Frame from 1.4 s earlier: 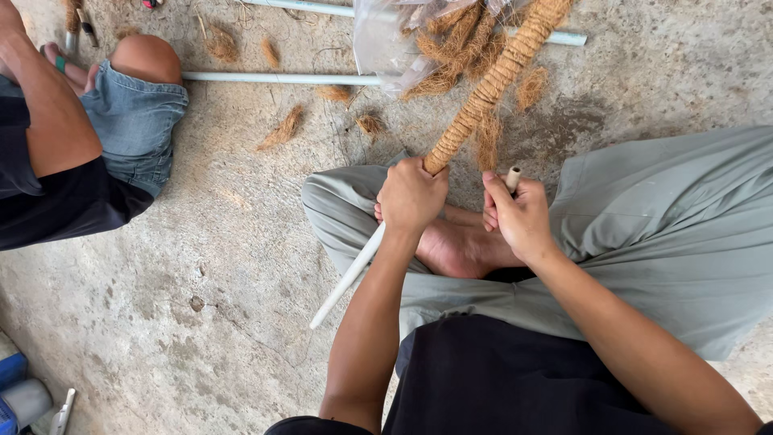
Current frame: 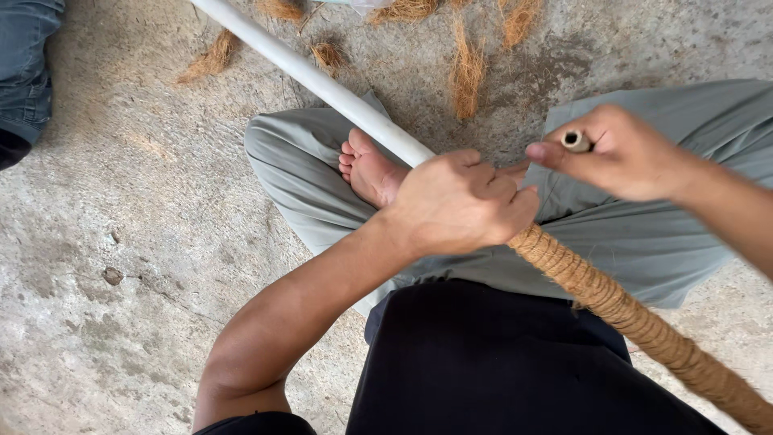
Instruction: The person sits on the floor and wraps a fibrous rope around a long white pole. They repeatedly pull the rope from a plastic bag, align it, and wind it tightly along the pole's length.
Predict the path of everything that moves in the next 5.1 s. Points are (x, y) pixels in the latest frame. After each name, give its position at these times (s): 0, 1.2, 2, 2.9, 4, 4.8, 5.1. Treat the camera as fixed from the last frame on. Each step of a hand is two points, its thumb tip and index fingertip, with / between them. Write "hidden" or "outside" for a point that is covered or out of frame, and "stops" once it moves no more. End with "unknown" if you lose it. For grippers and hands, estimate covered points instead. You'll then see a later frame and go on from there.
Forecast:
white pole wrapped in coconut fiber: (495, 220) (371, 22) (454, 127) (439, 125) (490, 107) (531, 55) (527, 62)
small tube spool of thread: (575, 141) (479, 67) (484, 97) (504, 96) (529, 100) (537, 68) (528, 72)
left hand: (513, 203)/(490, 210) (376, 23)/(368, 25) (453, 123)/(443, 131) (447, 105)/(455, 108) (474, 59)/(503, 98) (513, 78)/(520, 45) (519, 73)/(518, 52)
right hand: (531, 157)/(586, 178) (447, 54)/(448, 95) (499, 88)/(495, 86) (471, 104)/(491, 136) (507, 92)/(506, 124) (521, 78)/(544, 90) (541, 73)/(536, 82)

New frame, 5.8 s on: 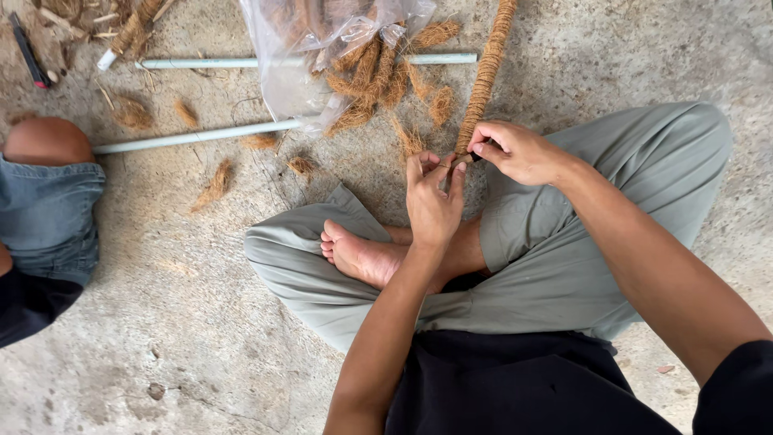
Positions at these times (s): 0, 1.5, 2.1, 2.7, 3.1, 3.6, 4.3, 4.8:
white pole wrapped in coconut fiber: (459, 160) (432, 175) (428, 182) (426, 184) (422, 193) (429, 206) (440, 262) (428, 188)
small tube spool of thread: (466, 158) (416, 170) (378, 154) (323, 131) (323, 185) (324, 235) (488, 247) (482, 197)
left hand: (462, 168)/(451, 154) (432, 163)/(407, 171) (456, 128)/(439, 152) (345, 128)/(336, 166) (312, 189)/(312, 217) (336, 231)/(346, 236) (445, 277)/(432, 250) (453, 177)/(440, 188)
right hand: (475, 151)/(475, 148) (426, 139)/(429, 135) (424, 140)/(439, 128) (424, 148)/(425, 152) (418, 157)/(426, 154) (452, 164)/(463, 165) (471, 235)/(464, 244) (462, 201)/(462, 207)

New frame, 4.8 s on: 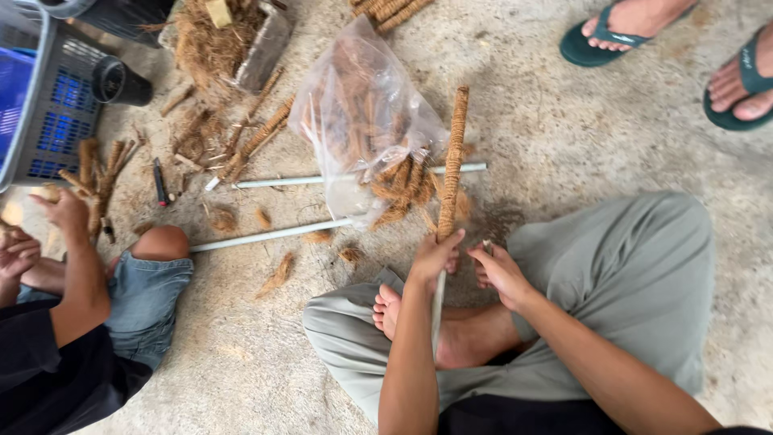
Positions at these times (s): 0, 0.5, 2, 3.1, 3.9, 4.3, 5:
white pole wrapped in coconut fiber: (443, 244) (378, 273) (415, 18) (393, 166) (386, 137) (393, 130) (433, 110)
small tube spool of thread: (488, 249) (458, 269) (430, 42) (397, 192) (390, 169) (400, 158) (437, 117)
left hand: (462, 233)/(453, 244) (390, 255)/(379, 262) (467, 259)/(466, 268) (447, 238)/(448, 259) (462, 246)/(461, 264) (491, 272)/(486, 279) (465, 280)/(463, 276)
right hand: (471, 252)/(473, 258) (440, 277)/(448, 287) (389, 66)/(407, 77) (362, 200)/(383, 208) (366, 183)/(378, 187) (383, 166)/(397, 172) (423, 132)/(438, 128)

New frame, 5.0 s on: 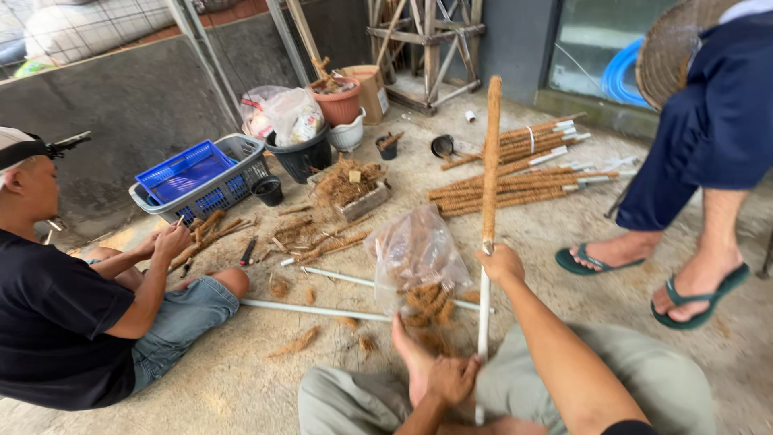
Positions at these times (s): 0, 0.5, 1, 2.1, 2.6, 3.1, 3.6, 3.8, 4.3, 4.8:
white pole wrapped in coconut fiber: (488, 239) (452, 252) (432, 267) (389, 275) (393, 266) (427, 258) (411, 235) (392, 249) (402, 237) (440, 237)
small tube spool of thread: (488, 249) (458, 261) (447, 305) (448, 331) (453, 336) (472, 323) (480, 296) (459, 313) (467, 290) (484, 291)
left hand: (479, 360)/(476, 366) (425, 255)/(423, 259) (450, 240)/(444, 251) (397, 259)/(396, 274) (403, 256)/(399, 269) (454, 309)/(457, 318) (443, 264)/(440, 282) (432, 287)/(433, 296) (432, 298)/(428, 314) (458, 327)/(454, 340)
right hand: (478, 253)/(486, 257) (446, 269)/(456, 274) (433, 312)/(442, 311) (432, 328)/(450, 345) (437, 332)/(452, 349) (456, 319)/(463, 337) (468, 296)/(468, 309) (448, 315)/(450, 325) (456, 295)/(461, 302) (479, 292)/(484, 311)

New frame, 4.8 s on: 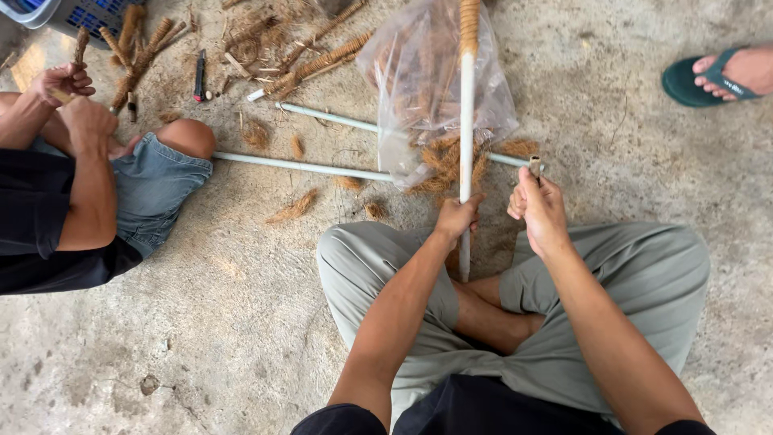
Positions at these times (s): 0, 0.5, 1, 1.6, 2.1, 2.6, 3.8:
white pole wrapped in coconut fiber: (467, 58) (507, 63) (525, 79) (569, 46) (427, 136) (429, 195) (460, 272)
small tube spool of thread: (534, 169) (573, 175) (572, 176) (592, 182) (528, 196) (534, 183) (468, 276)
left hand: (482, 195)/(476, 211) (483, 199)/(476, 214) (477, 225)/(467, 232) (473, 250)/(458, 267) (416, 336)/(410, 362) (424, 372)/(412, 394) (471, 222)/(461, 219)
right hand: (526, 171)/(529, 198) (565, 173)/(559, 198) (563, 176)/(558, 198) (581, 180)/(566, 193) (514, 200)/(505, 200) (522, 187)/(516, 191) (448, 283)/(454, 293)

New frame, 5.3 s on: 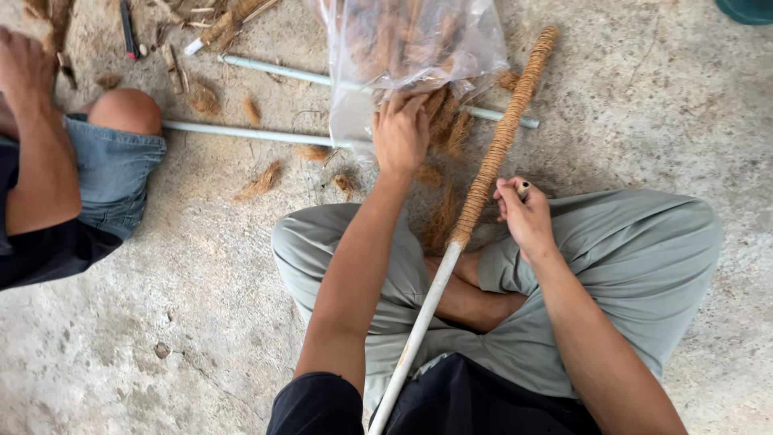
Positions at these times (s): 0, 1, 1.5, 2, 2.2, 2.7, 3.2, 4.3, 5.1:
small tube spool of thread: (523, 190) (520, 191) (518, 196) (520, 197) (525, 200) (526, 198) (535, 202) (539, 206) (553, 203)
long tuft of coconut fiber: (441, 220) (441, 220) (441, 220) (441, 220) (441, 220) (448, 213) (451, 159) (490, 191) (487, 194)
clump of coconut fiber: hidden (421, 100) (422, 107) (409, 106) (418, 128) stops
left hand: (421, 107)/(424, 95) (438, 144)/(430, 111) (421, 121)/(416, 118) (393, 133)/(381, 123) (401, 153)/(397, 137) (436, 221)/(434, 209) (449, 180)/(451, 175) (484, 200)/(484, 199) (481, 195)/(483, 191)
right hand: (501, 183)/(498, 200) (499, 187)/(497, 203) (497, 190)/(495, 209) (498, 194)/(497, 210) (503, 192)/(501, 208) (504, 191)/(502, 207) (508, 191)/(509, 204) (497, 202)/(503, 204) (510, 195)/(514, 197)

